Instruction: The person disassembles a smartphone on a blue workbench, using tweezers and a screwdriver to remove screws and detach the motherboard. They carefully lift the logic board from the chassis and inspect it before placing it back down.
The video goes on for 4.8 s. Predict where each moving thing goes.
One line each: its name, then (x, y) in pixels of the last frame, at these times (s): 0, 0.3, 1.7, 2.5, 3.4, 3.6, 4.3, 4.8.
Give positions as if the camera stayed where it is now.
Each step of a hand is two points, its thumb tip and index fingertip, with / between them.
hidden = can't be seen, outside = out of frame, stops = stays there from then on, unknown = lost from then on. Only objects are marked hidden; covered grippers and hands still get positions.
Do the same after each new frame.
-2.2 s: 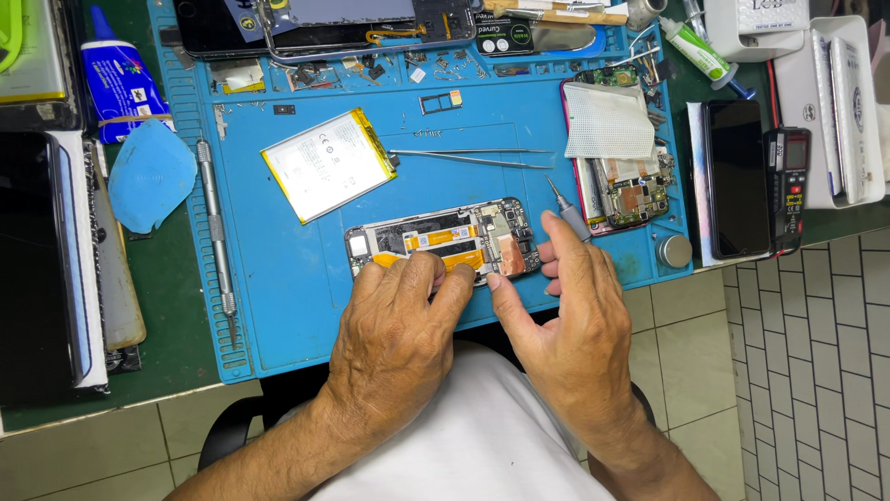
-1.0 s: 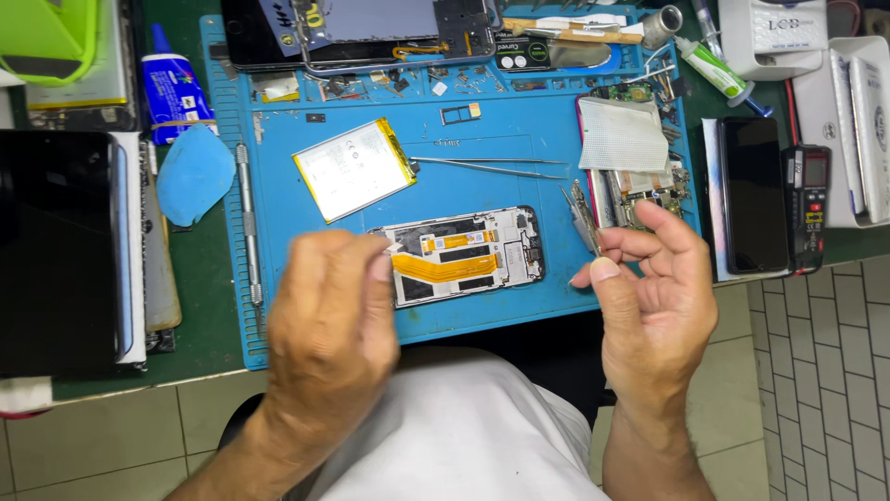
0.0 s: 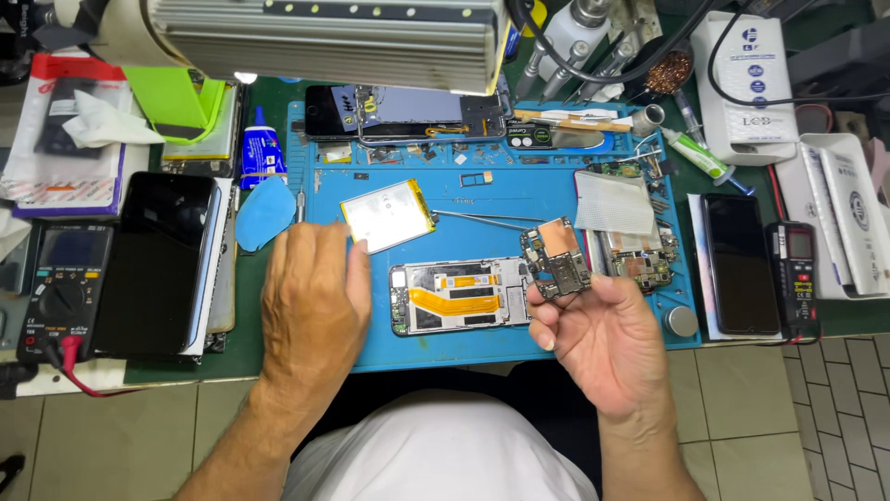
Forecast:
phone motherboard with copper shield: (555, 259) (529, 252) (523, 265) (527, 248) (523, 245) (522, 246) (540, 260) (513, 296)
left hand: (358, 246)/(346, 240) (532, 315)/(479, 213) (519, 300)/(503, 223) (563, 364)/(524, 251) (542, 414)/(505, 282) (528, 399)/(490, 315) (501, 321)/(496, 298) (488, 306)/(500, 323)
right hand: (592, 279)/(554, 267) (568, 270)/(521, 258) (558, 264)/(505, 255) (549, 265)/(516, 223) (546, 258)/(510, 215) (547, 257)/(510, 216) (566, 276)/(529, 231) (526, 332)/(571, 251)

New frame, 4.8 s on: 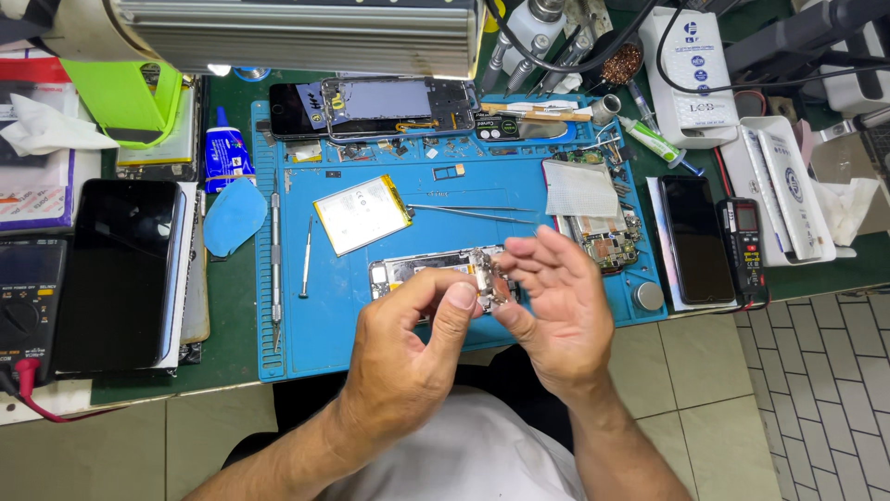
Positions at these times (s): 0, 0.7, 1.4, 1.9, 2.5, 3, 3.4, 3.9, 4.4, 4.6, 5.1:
tiny black camera module: hidden hidden hidden hidden hidden hidden hidden (495, 265) (517, 265) (523, 263) (514, 280)
left hand: (468, 290)/(480, 308) (456, 296)/(471, 312) (464, 294)/(476, 288) (469, 294)/(475, 274) (477, 301)/(478, 279) (469, 299)/(477, 286) (476, 299)/(475, 280) (469, 296)/(475, 283) (460, 289)/(468, 301) (458, 289)/(468, 291) (466, 286)/(469, 288)
right hand: (504, 315)/(542, 235) (502, 315)/(549, 252) (497, 278)/(499, 272) (498, 270)/(496, 270) (503, 272)/(499, 274) (501, 276)/(498, 277) (498, 276)/(497, 272) (500, 273)/(499, 273) (523, 273)/(522, 270) (530, 270)/(525, 270) (517, 278)/(514, 284)

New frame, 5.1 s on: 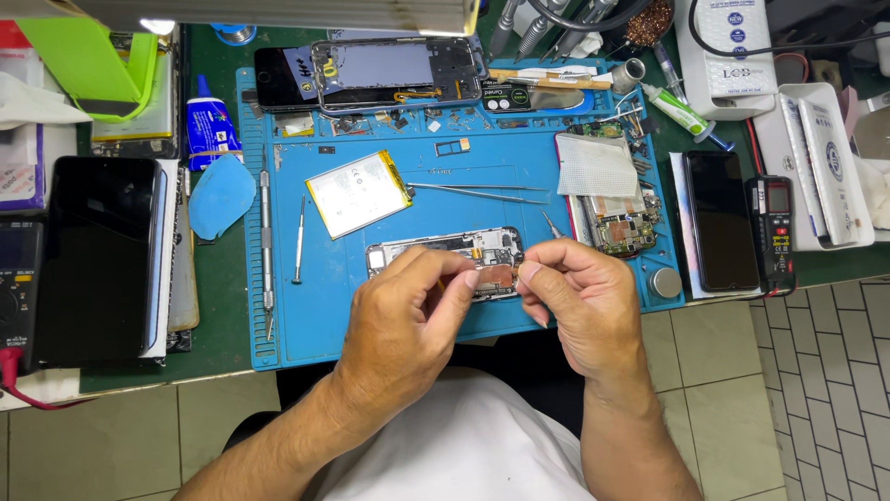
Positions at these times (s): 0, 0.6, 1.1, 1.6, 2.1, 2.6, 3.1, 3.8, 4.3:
long metal tweezers: (477, 191) (477, 191) (477, 191) (477, 191) (488, 189) (420, 219) (425, 250) (405, 305) (408, 309)
tiny black camera module: (520, 267) (495, 257) (485, 227) (549, 215) (547, 230) (529, 218) (498, 214) (487, 227) (484, 232)
left hand: (467, 276)/(471, 277) (481, 253)/(486, 257) (470, 226)/(477, 234) (350, 205)/(344, 221) (452, 173)/(449, 177) (438, 213)/(431, 207) (440, 232)/(439, 214) (438, 268)/(447, 237) (441, 272)/(449, 243)
right hand: (523, 265)/(521, 272) (505, 265)/(502, 262) (496, 240)/(491, 232) (558, 221)/(551, 221) (557, 237)/(549, 237) (541, 221)/(530, 227) (510, 216)/(501, 221) (499, 225)/(493, 227) (496, 228)/(489, 234)

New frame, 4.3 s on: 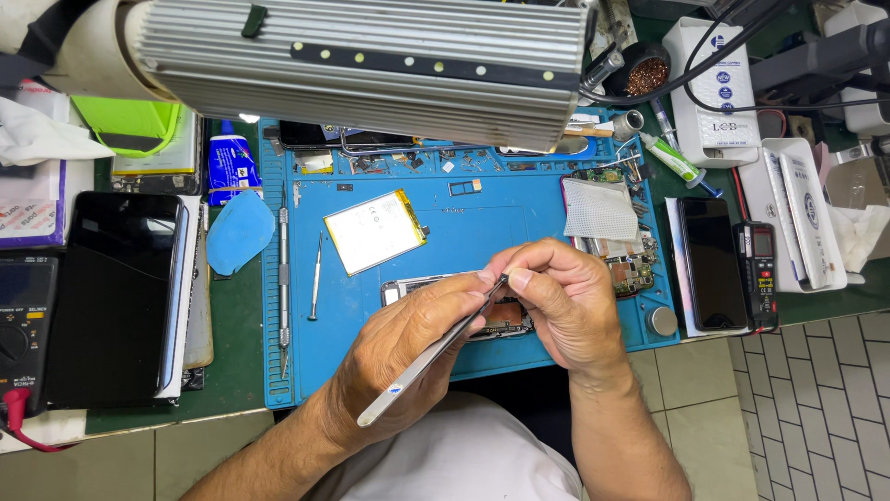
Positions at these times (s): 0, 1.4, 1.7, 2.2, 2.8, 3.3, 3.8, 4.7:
long metal tweezers: (431, 354) (429, 365) (427, 363) (423, 365) (426, 363) (418, 374) (423, 385) (416, 388)
left hand: (470, 323)/(480, 297) (467, 324)/(475, 306) (465, 325)/(473, 307) (461, 327)/(471, 306) (464, 326)/(473, 305) (465, 330)/(468, 309) (467, 334)/(471, 312) (464, 334)/(463, 316)
right hand: (515, 275)/(507, 280) (508, 281)/(503, 285) (507, 282)/(502, 285) (509, 282)/(502, 288) (507, 281)/(502, 289) (509, 283)/(500, 289) stops

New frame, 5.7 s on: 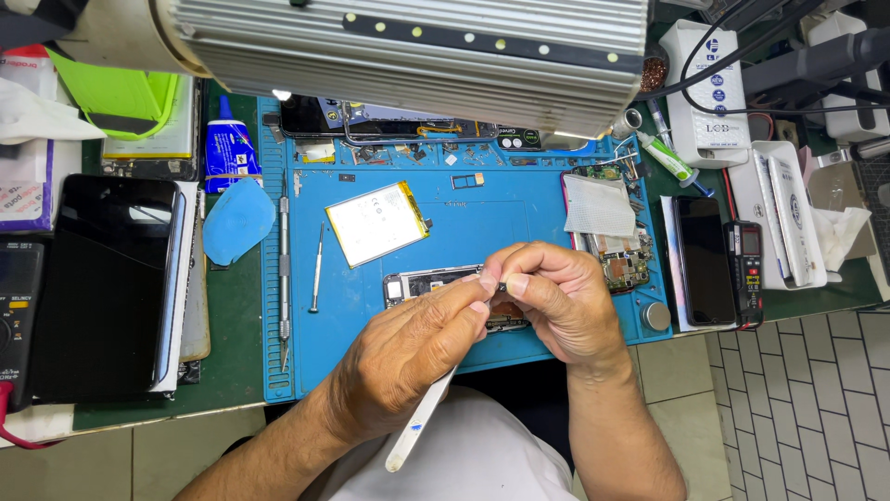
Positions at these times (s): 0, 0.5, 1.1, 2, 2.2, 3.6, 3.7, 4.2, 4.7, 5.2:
long metal tweezers: (437, 387) (413, 285) (504, 223) (490, 232) stops
tiny black camera module: (502, 287) (563, 237) (597, 256) (522, 276) (496, 281) (391, 224) stops
left hand: (471, 331)/(480, 310) (460, 283)/(465, 261) (469, 240)/(465, 238) (522, 284)/(526, 285) (487, 288)/(489, 294) (382, 232)/(380, 226) (380, 231)/(379, 226) (447, 303)/(437, 280) (467, 319)/(460, 310) (478, 313)/(486, 305)
right hand: (511, 282)/(502, 287) (570, 242)/(558, 248) (615, 260)/(598, 257) (536, 275)/(526, 281) (505, 282)/(499, 287) (496, 249)/(476, 247) (510, 249)/(490, 245) (528, 319)/(523, 273) (511, 330)/(521, 283) (519, 336)/(541, 289)

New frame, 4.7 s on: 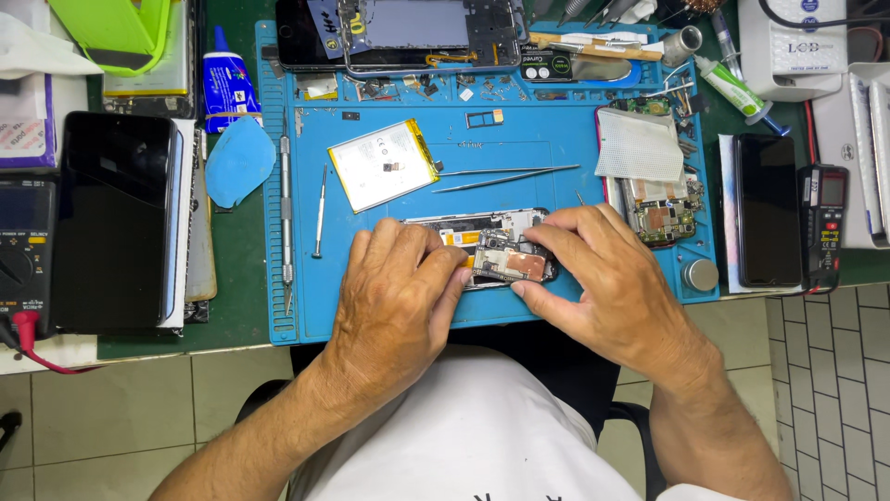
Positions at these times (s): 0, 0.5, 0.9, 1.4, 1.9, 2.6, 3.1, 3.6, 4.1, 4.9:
phone motherboard with copper shield: (509, 260) (517, 261) (509, 257) (504, 254) (499, 254) (466, 296) (455, 293) (479, 261) (514, 253) (535, 265)
left hand: (467, 266)/(459, 256) (479, 260)/(490, 253) (486, 258)/(493, 268) (483, 261)/(491, 274) (476, 260)/(484, 274) (436, 292)/(447, 296) (418, 286)/(430, 294) (435, 267)/(448, 263) (470, 260)/(479, 264) (486, 277)/(490, 266)
right hand: (519, 282)/(531, 230) (525, 287)/(549, 233) (516, 279)/(516, 271) (505, 278)/(509, 279) (501, 276)/(503, 279) (425, 160)/(447, 170) (403, 148)/(412, 148) (464, 316)/(464, 202) (518, 280)/(513, 209) (547, 301)/(530, 217)

